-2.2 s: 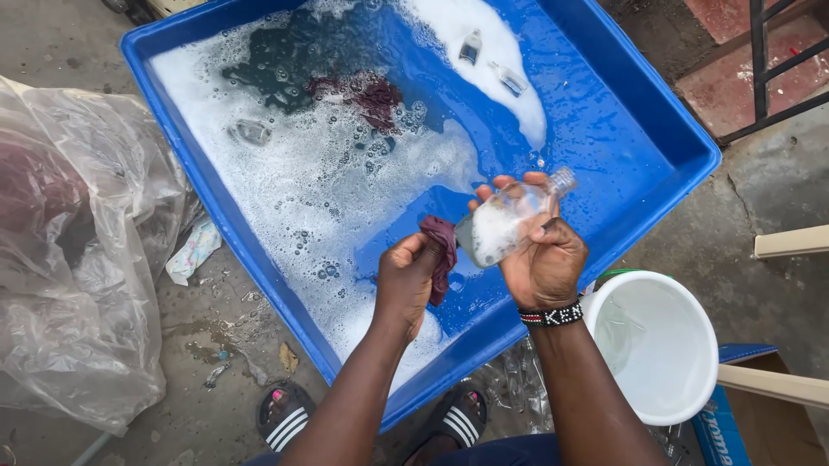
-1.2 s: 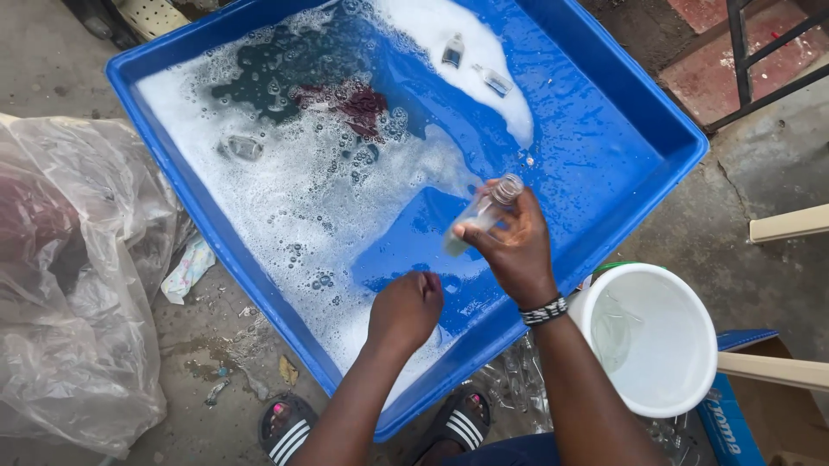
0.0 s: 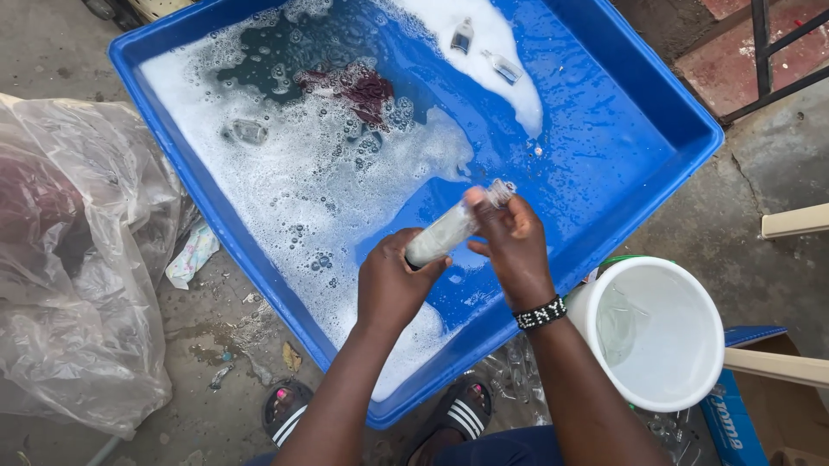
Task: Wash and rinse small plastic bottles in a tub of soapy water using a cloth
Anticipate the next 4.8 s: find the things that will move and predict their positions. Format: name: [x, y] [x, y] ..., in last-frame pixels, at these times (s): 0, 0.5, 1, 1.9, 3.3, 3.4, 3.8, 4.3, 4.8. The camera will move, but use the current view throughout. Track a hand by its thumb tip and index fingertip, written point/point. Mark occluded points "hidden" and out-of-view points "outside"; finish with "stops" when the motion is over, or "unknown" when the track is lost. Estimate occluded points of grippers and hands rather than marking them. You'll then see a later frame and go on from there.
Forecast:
clear flat plastic bottle: [452, 228] [463, 225] [451, 218] [441, 224] [387, 215] [389, 214] [397, 210] [385, 225] [384, 218]
left hand: [445, 259]/[424, 233] [420, 261]/[400, 226] [423, 272]/[405, 249] [422, 274]/[404, 253] [409, 207]/[415, 227] [407, 206]/[410, 223] [428, 218]/[416, 209] [390, 212]/[399, 231] [395, 205]/[408, 215]
right hand: [469, 192]/[477, 200] [484, 206]/[497, 215] [491, 200]/[493, 215] [479, 211]/[483, 223] [438, 214]/[435, 212] [455, 202]/[439, 214] [458, 214]/[444, 226] [449, 206]/[441, 201] [420, 233]/[425, 199]

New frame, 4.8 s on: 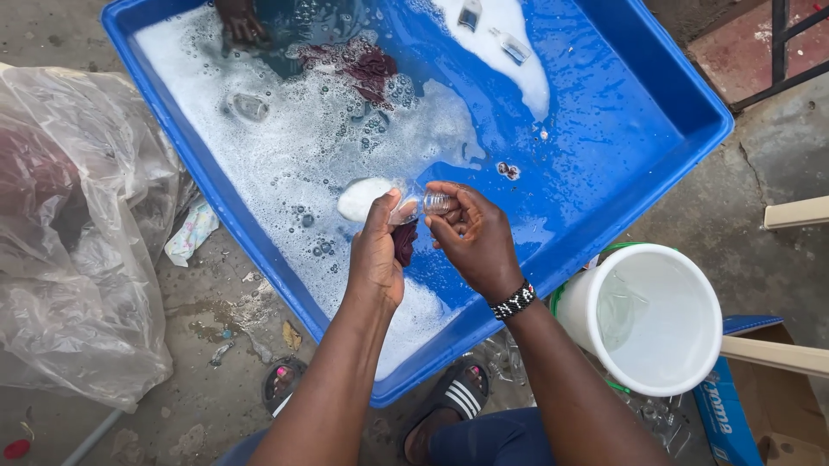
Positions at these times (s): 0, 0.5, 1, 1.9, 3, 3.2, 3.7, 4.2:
clear flat plastic bottle: [390, 202] [390, 201] [404, 198] [391, 198] [434, 228] [437, 227] [435, 252] [428, 255]
maroon washing cloth: [404, 241] [404, 242] [418, 239] [441, 203] [456, 228] [460, 227] [450, 207] [466, 207]
left hand: [401, 188]/[414, 199] [397, 186]/[413, 196] [397, 193]/[421, 204] [420, 194]/[418, 202] [446, 260]/[441, 214] [450, 264]/[448, 215] [446, 253]/[434, 218] [437, 268]/[445, 217]
right hand: [426, 218]/[432, 182] [426, 218]/[430, 180] [421, 234]/[431, 211] [453, 180]/[461, 178] [449, 207]/[464, 203] [459, 198]/[471, 193] [427, 205]/[442, 185] [444, 197]/[454, 180]

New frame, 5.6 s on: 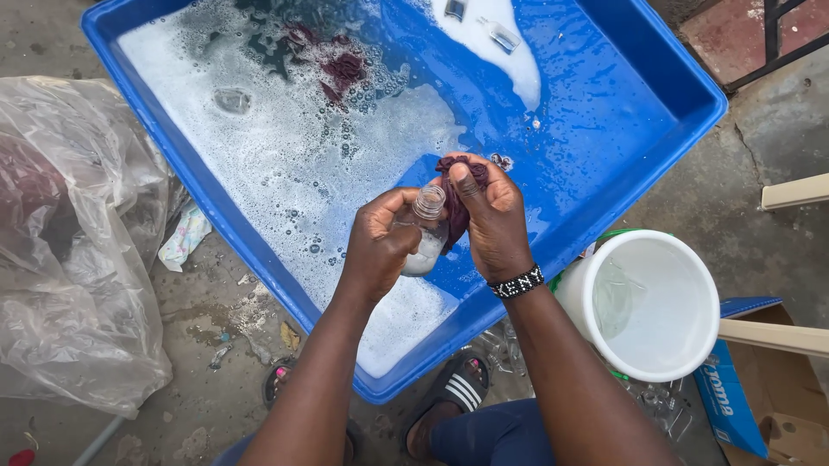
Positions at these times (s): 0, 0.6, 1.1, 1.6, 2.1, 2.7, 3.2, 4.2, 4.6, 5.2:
clear flat plastic bottle: [424, 236] [412, 226] [407, 234] [415, 270] [399, 191] [404, 243] [436, 246] [431, 222] [434, 230] [427, 277]
maroon washing cloth: [460, 194] [447, 216] [462, 211] [455, 218] [408, 230] [469, 200] [451, 200] [463, 211] [479, 194] [478, 202]
left hand: [411, 242]/[436, 202] [408, 239]/[426, 211] [400, 230]/[415, 190] [406, 226]/[400, 213] [417, 203]/[406, 193] [409, 214]/[392, 199] [450, 244]/[445, 221] [448, 235]/[446, 204] [451, 241]/[448, 205] [445, 238]/[437, 211]
right hand: [457, 166]/[450, 154] [434, 187]/[429, 175] [469, 164]/[460, 159] [545, 144]/[510, 133] [419, 177]/[415, 191] [520, 135]/[475, 160] [413, 191]/[444, 193] [452, 166]/[440, 167] [442, 178]/[454, 185] [434, 212]/[446, 199]

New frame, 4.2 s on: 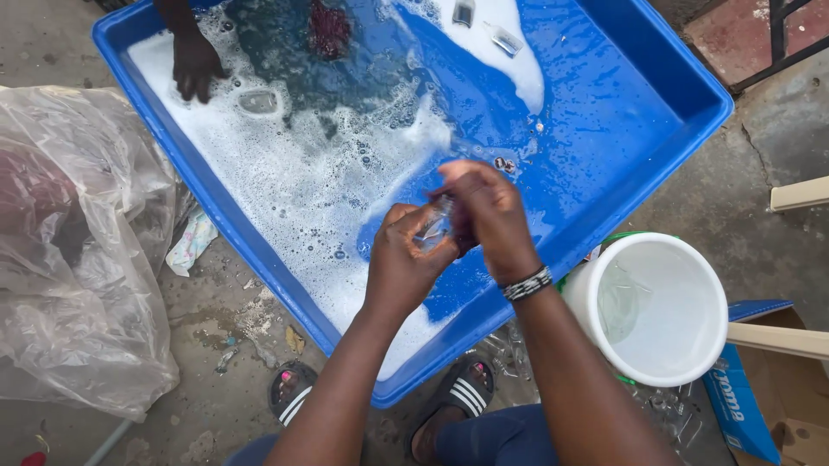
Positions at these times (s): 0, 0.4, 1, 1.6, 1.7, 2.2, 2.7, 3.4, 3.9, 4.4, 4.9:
clear flat plastic bottle: [433, 229] [436, 236] [429, 284] [437, 263] [441, 265] [432, 231] [361, 208] [404, 231] [409, 225] [410, 229] [401, 228]
maroon washing cloth: [464, 217] [480, 200] [478, 209] [490, 206] [491, 212] [498, 209] [380, 257] [476, 189] [471, 202] [463, 207] [456, 212]
left hand: [450, 241]/[447, 211] [452, 248]/[449, 212] [446, 244]/[439, 218] [473, 245]/[468, 217] [472, 245]/[474, 220] [426, 206]/[452, 192] [350, 188]/[376, 185] [378, 202]/[407, 210] [385, 194]/[424, 197] [387, 193]/[424, 195] [376, 191]/[420, 197]
right hand: [452, 174]/[441, 174] [443, 185]/[455, 192] [434, 219]/[447, 206] [471, 161]/[473, 188] [484, 160]/[485, 193] [532, 142]/[496, 178] [347, 248]/[369, 239] [451, 165]/[467, 169] [466, 164]/[476, 186] [455, 169]/[471, 195] [452, 174]/[471, 202]

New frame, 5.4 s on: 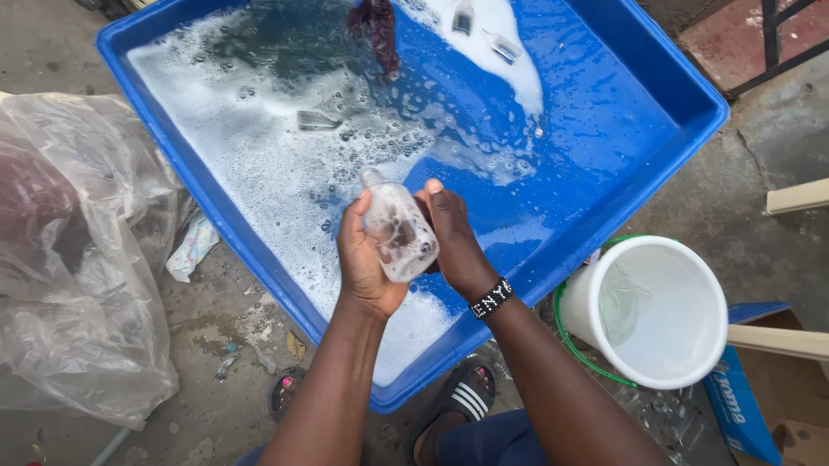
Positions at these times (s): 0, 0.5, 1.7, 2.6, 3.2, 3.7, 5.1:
clear flat plastic bottle: [398, 229] [405, 235] [421, 251] [438, 235] [407, 222] [404, 232] [419, 242]
maroon washing cloth: [424, 214] [437, 261] [442, 250] [415, 271] [385, 226] [366, 212] hidden
clear flat plastic bottle: hidden hidden hidden [644, 271] [473, 201] [491, 218] [632, 259]
left hand: [366, 194]/[402, 188] [381, 197]/[420, 208] [414, 225]/[419, 225] [434, 216]/[425, 233] [423, 244]/[397, 225] [408, 253]/[393, 231] [422, 266]/[409, 241]
right hand: [433, 182]/[416, 192] [525, 197]/[521, 180] [589, 333]/[588, 304] [643, 279]/[669, 265] [454, 222]/[468, 171] [489, 229]/[453, 208] [629, 269]/[646, 255]

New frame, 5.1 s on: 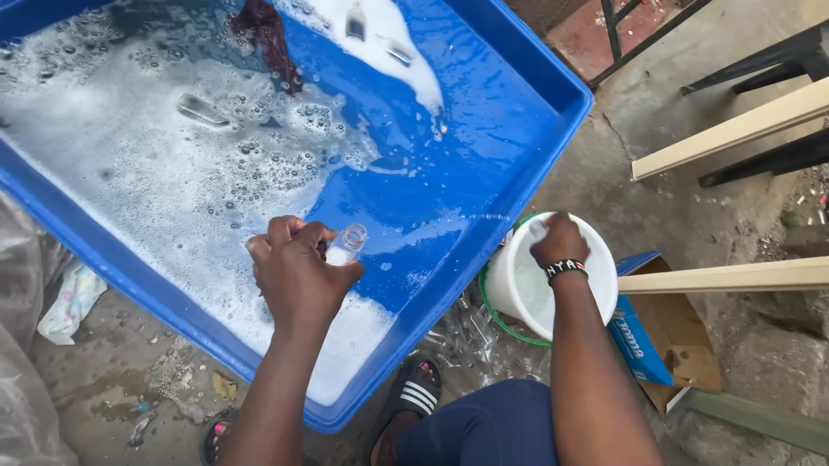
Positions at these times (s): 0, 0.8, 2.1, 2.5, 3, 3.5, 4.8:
clear flat plastic bottle: [342, 247] [383, 212] [347, 212] [314, 205] [340, 225] [355, 221] [344, 227]
maroon washing cloth: hidden [317, 245] [334, 241] [308, 236] [324, 255] [326, 245] [352, 268]
left hand: [349, 270]/[332, 248] [333, 250]/[329, 236] [377, 226]/[333, 204] [365, 220]/[331, 219] [357, 257]/[321, 262] [363, 244]/[334, 230] [350, 214]/[339, 221]
right hand: [537, 242]/[548, 228] [429, 202]/[429, 205] [388, 204]/[377, 213] [389, 201]/[380, 209] [377, 193]/[364, 174] [374, 194]/[364, 189] [515, 297]/[526, 282]

